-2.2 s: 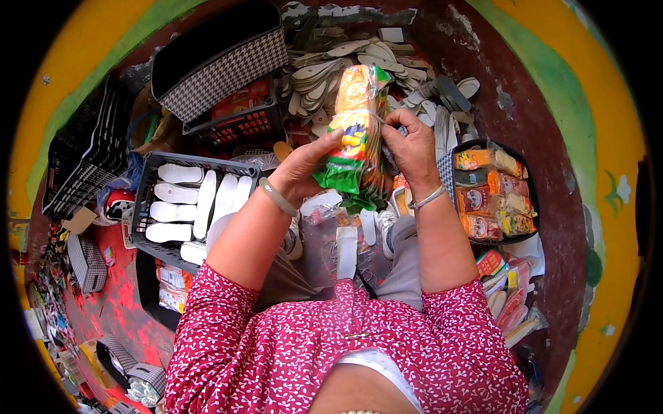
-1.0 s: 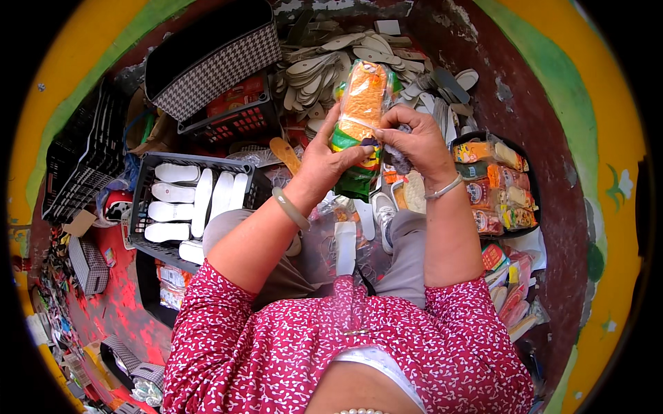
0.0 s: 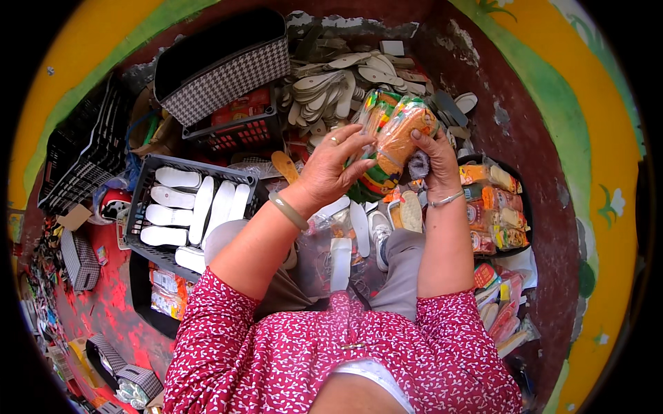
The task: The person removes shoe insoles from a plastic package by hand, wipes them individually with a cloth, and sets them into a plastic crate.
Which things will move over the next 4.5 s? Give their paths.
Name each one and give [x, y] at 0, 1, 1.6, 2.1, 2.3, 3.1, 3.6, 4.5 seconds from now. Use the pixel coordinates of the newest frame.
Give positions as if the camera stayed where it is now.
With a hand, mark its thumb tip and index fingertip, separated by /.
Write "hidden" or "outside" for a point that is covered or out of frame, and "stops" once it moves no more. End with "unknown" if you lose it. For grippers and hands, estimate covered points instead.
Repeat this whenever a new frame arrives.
bundle of packaged orange insoles: [392, 143] [377, 167] [375, 167] [382, 164] [362, 168] [344, 143] [341, 143] [371, 152]
grey cloth: [418, 165] [407, 169] [401, 164] [415, 161] [388, 167] [391, 160] [381, 161] [401, 170]
left hand: [370, 166]/[371, 136] [372, 179]/[362, 157] [368, 173]/[359, 168] [364, 155]/[334, 119] [370, 157]/[352, 132] [344, 130]/[346, 109] [341, 127]/[332, 108] [369, 149]/[339, 106]
right hand: [416, 131]/[415, 114] [399, 131]/[398, 122] [395, 129]/[394, 129] [402, 125]/[397, 121] [380, 129]/[373, 123] [367, 168]/[372, 148] [359, 168]/[366, 165] [398, 130]/[396, 113]

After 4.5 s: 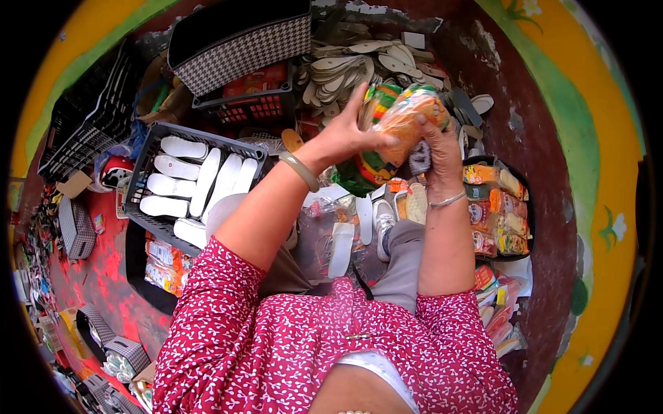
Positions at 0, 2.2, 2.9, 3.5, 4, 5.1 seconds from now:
bundle of packaged orange insoles: [392, 137] [414, 157] [399, 163] [378, 187] hidden [348, 209]
orange insole pack with striped wrapper: hidden hidden hidden [442, 142] [437, 133] [433, 130]
grey cloth: [420, 158] [448, 155] [429, 152] [435, 149] [412, 156] [435, 155]
left hand: [391, 133]/[362, 87] [395, 164]/[390, 154] [393, 163]/[384, 158] [397, 164]/[390, 153] [388, 163]/[384, 122] [366, 119]/[373, 123]
right hand: [422, 117]/[420, 101] [450, 114]/[446, 106] [428, 114]/[425, 114] [441, 117]/[437, 119] [423, 117]/[420, 116] [456, 115]/[445, 108]

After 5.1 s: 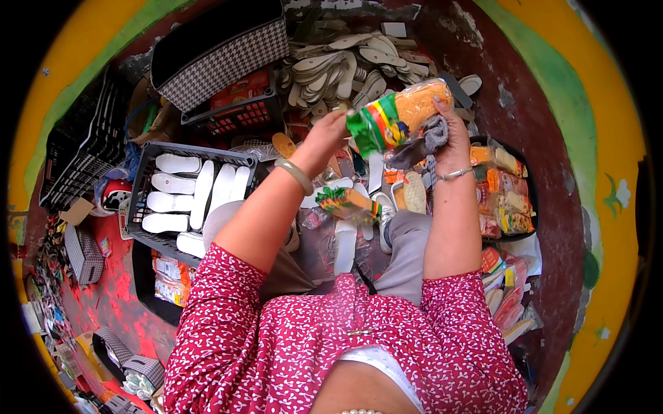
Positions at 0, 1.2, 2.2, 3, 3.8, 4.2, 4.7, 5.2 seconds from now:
orange insole pack with striped wrapper: [399, 116] [351, 129] [367, 190] [360, 192] stops
orange insole pack with striped wrapper: hidden [340, 98] [335, 97] [334, 99] [352, 102] [364, 133] [357, 140] [364, 150]
grey cloth: [423, 142] [410, 153] [409, 191] [406, 195] [340, 137] [390, 101] [434, 107] [453, 94]
left hand: [348, 114]/[357, 117] [337, 101]/[347, 99] [335, 106]/[344, 84] [328, 96]/[340, 87] [334, 96]/[358, 82] [348, 107]/[367, 96] [351, 109]/[361, 98] [361, 122]/[372, 107]
right hand: [438, 98]/[427, 93] [398, 116]/[387, 116] [388, 183]/[378, 174] [395, 190]/[390, 180] [341, 153]/[336, 123] [386, 108]/[394, 84] [447, 102]/[449, 87] [478, 102]/[476, 84]

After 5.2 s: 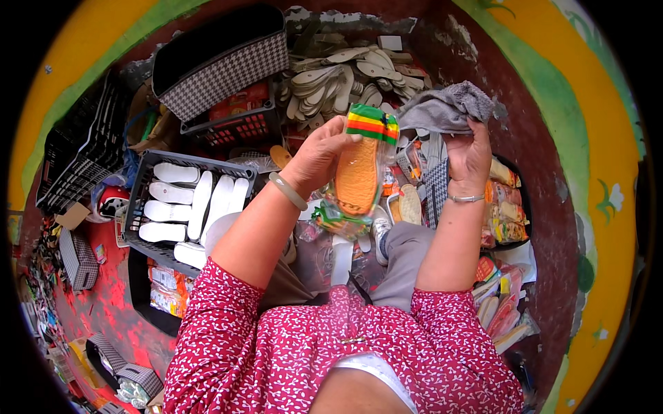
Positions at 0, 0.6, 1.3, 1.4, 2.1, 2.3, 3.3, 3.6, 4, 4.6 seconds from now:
orange insole pack with striped wrapper: [362, 164] [348, 191] [363, 177] [361, 177] [354, 163] [344, 184] [346, 158] [345, 161] [361, 152] [359, 150]
grey cloth: [448, 109] [368, 166] [392, 149] [390, 149] [431, 137] [379, 157] [397, 131] [379, 150] [394, 152] [411, 153]
left hand: [359, 136]/[370, 121] [371, 151]/[376, 135] [373, 145]/[375, 141] [373, 145]/[373, 141] [359, 138]/[354, 137] [360, 152]/[358, 147] [351, 132]/[345, 130] [355, 135]/[350, 133] [373, 148]/[374, 151] [359, 142]/[365, 141]
right hand: [472, 116]/[470, 98] [363, 130]/[375, 122] [409, 105]/[405, 115] [407, 104]/[406, 115] [469, 111]/[437, 108] [388, 130]/[378, 117] [425, 113]/[397, 105] [374, 137]/[368, 122] [390, 125]/[387, 116] [423, 125]/[413, 113]

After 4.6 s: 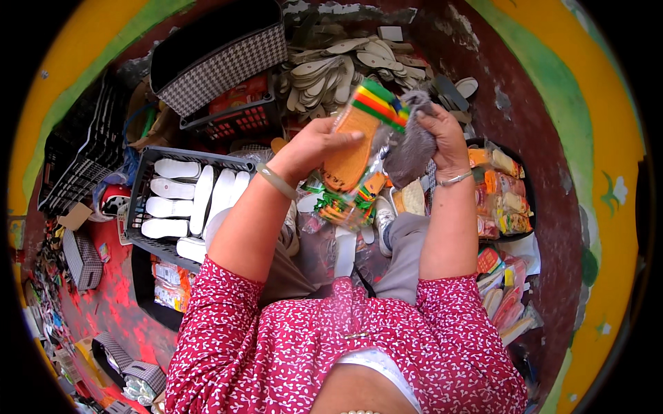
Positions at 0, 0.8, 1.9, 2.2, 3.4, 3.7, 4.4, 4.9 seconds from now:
orange insole pack with striped wrapper: [358, 140] [360, 119] [333, 130] [268, 87] [356, 163] [362, 161] [354, 136] [341, 144]
grey cloth: [412, 142] [370, 166] [365, 179] [395, 125] [395, 114] [407, 118] [412, 118] [402, 122]
left hand: [359, 131]/[365, 130] [362, 124]/[361, 122] [323, 88]/[329, 85] [225, 72]/[238, 64] [379, 160]/[386, 120] [379, 164]/[389, 120] [342, 98]/[350, 83] [337, 96]/[348, 101]
right hand: [423, 113]/[413, 102] [367, 126]/[362, 111] [363, 152]/[355, 151] [437, 120]/[406, 107] [386, 120]/[385, 100] [402, 110]/[404, 99] [437, 97]/[407, 88] [424, 96]/[405, 91]

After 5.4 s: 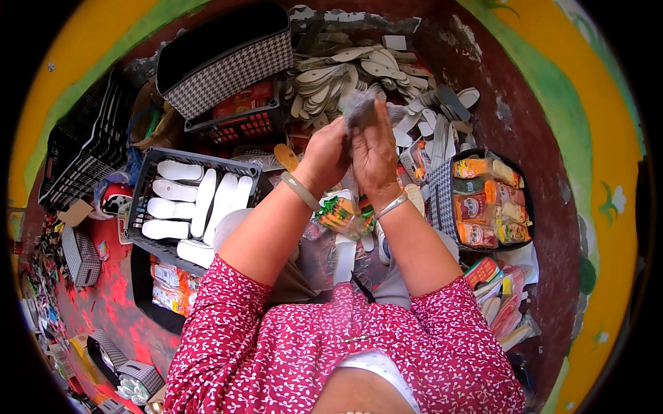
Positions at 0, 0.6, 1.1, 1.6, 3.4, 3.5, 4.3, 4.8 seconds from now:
orange insole pack with striped wrapper: [355, 153] [365, 155] [362, 150] [360, 145] [346, 156] [346, 152] [349, 193] [366, 175]
grey cloth: [358, 110] [409, 121] [363, 110] [415, 119] [375, 141] [381, 138] [364, 131] [370, 135]
left hand: [351, 117]/[367, 111] [335, 105]/[363, 103] [350, 116]/[372, 113] [327, 100]/[360, 97] [355, 125]/[366, 110] [352, 127]/[365, 109] [382, 176]/[379, 169] [362, 179]/[388, 146]
right hand: [355, 130]/[362, 103] [423, 109]/[412, 103] [359, 124]/[378, 99] [426, 106]/[415, 98] [379, 120]/[371, 111] [393, 115]/[386, 104] [379, 121]/[379, 114] [386, 125]/[380, 126]

